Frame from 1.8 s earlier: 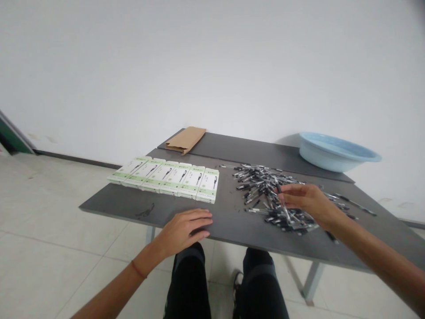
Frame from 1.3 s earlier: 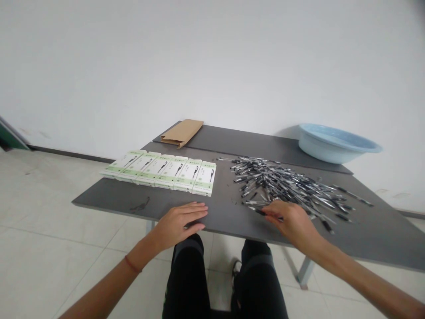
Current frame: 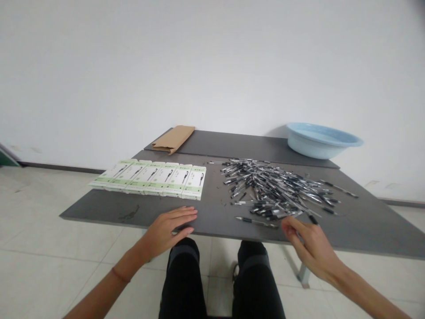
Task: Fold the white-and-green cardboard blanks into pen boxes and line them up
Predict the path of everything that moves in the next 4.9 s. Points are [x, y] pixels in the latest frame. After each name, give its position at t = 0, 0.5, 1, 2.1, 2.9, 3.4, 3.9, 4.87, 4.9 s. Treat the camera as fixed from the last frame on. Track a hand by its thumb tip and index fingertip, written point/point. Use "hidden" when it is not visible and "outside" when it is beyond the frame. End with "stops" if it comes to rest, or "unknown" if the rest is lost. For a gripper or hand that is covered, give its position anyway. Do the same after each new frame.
black-grip clear gel pen: [257, 222] [257, 222] [257, 222] [286, 229] [297, 233] [295, 233] [275, 231] stops
clear pen cap with black clip: hidden hidden hidden hidden [235, 189] [235, 191] [247, 211] [259, 226] [259, 226]
left hand: [192, 230]/[200, 218] [192, 229]/[200, 216] [192, 229]/[200, 216] [238, 192]/[235, 193] [232, 193]/[235, 193] [239, 196]/[241, 193] [243, 215]/[245, 210] [256, 228]/[258, 225] [256, 227]/[258, 225]
right hand: [288, 232]/[287, 237] [312, 228]/[327, 240] [310, 227]/[322, 242] [296, 232]/[288, 231] [301, 231]/[295, 229] [295, 232]/[289, 230] [284, 236]/[273, 233] stops

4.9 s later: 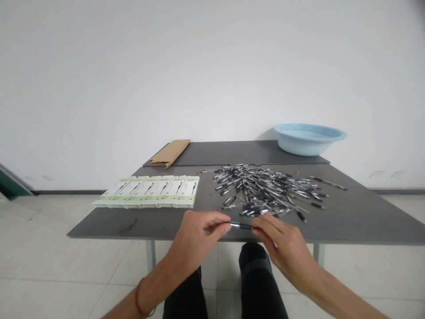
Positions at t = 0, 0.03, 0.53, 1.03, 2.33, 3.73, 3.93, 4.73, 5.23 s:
clear pen cap with black clip: [233, 224] [233, 224] [233, 228] [232, 228] [211, 212] [232, 230] [232, 230] [231, 234] [231, 226]
left hand: [230, 226]/[233, 224] [230, 226]/[233, 224] [228, 226]/[233, 227] [229, 228]/[232, 227] [209, 220]/[209, 215] [234, 232]/[234, 232] [233, 234]/[233, 228] [228, 234]/[231, 234] [223, 238]/[224, 216]
right hand: [258, 230]/[249, 228] [258, 230]/[249, 228] [258, 235]/[252, 235] [256, 235]/[251, 235] [262, 234]/[256, 232] [256, 238]/[250, 237] [256, 236]/[251, 235] [255, 239]/[251, 239] [257, 235]/[250, 231]

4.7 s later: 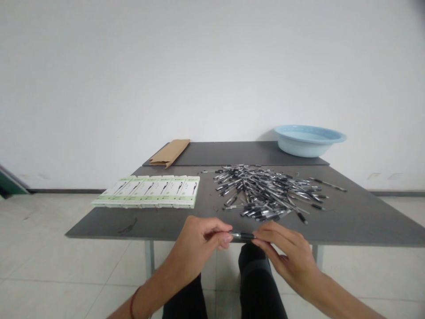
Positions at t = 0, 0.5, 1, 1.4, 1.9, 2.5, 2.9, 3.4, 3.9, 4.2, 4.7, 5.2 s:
black-grip clear gel pen: [254, 237] [253, 231] [271, 216] [278, 216] [255, 207] [238, 203] [242, 209] [237, 220] [213, 205] [212, 206] [205, 206] [205, 207]
clear pen cap with black clip: [234, 235] [233, 227] [255, 212] [263, 210] hidden hidden hidden [228, 212] [209, 197] stops
left hand: [231, 234]/[234, 235] [225, 239]/[226, 216] [204, 227]/[210, 231] [197, 220]/[202, 225] [196, 222]/[201, 228] [192, 223]/[198, 228] [190, 219]/[197, 222] [187, 214]/[194, 216] stops
right hand: [258, 240]/[254, 240] [259, 236]/[253, 232] [264, 217]/[263, 214] [266, 215]/[267, 214] [251, 214]/[241, 207] [241, 205]/[226, 203] [246, 221]/[230, 211] [248, 236]/[226, 223] [215, 217]/[205, 212] [211, 216]/[204, 210] [200, 215]/[197, 209] [249, 228]/[247, 221]

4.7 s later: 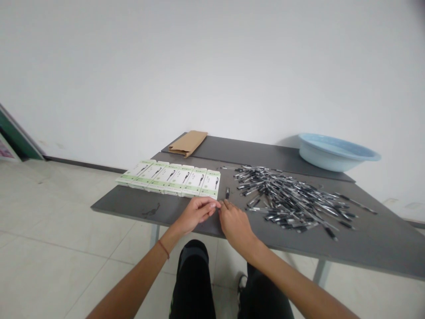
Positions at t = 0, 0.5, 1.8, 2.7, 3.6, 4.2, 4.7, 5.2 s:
right hand: [225, 210]/[220, 204] [282, 233]/[278, 225] [324, 237]/[347, 256] [324, 239]/[340, 247] [325, 233]/[347, 252] stops

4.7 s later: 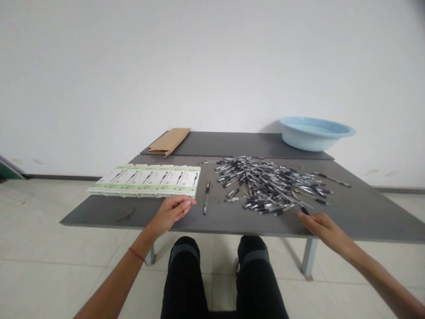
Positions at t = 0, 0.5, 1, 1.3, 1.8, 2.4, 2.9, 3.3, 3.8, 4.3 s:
clear pen barrel with black grip: hidden hidden hidden hidden hidden hidden [284, 208] [321, 218] [412, 233] [360, 222]
left hand: [191, 203]/[195, 205] [191, 203]/[195, 205] [191, 203]/[195, 205] [191, 202]/[195, 205] [191, 203]/[196, 205] [191, 203]/[195, 205] [192, 202]/[197, 204] [268, 229]/[266, 225] [276, 217]/[275, 221] [262, 221]/[260, 225]

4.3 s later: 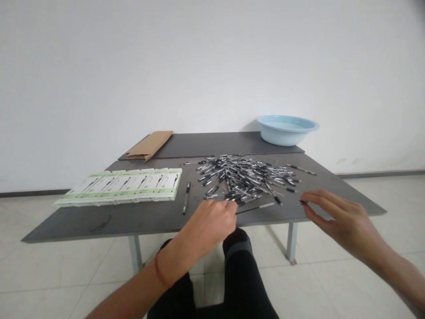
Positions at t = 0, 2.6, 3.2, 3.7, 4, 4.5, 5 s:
clear pen barrel with black grip: [307, 204] [264, 233] [257, 229] [290, 211] [297, 217] [304, 217] [293, 219]
thin black ink refill: [252, 209] hidden [227, 225] [283, 210] [291, 215] hidden hidden
capped black-and-clear gel pen: hidden [246, 201] [246, 201] [246, 201] [246, 201] [246, 201] [268, 214]
right hand: [307, 205]/[302, 203] [253, 219]/[247, 217] [250, 223]/[242, 222] [283, 213]/[278, 210] [292, 218]/[288, 214] [305, 221]/[300, 216] [293, 220]/[287, 216]

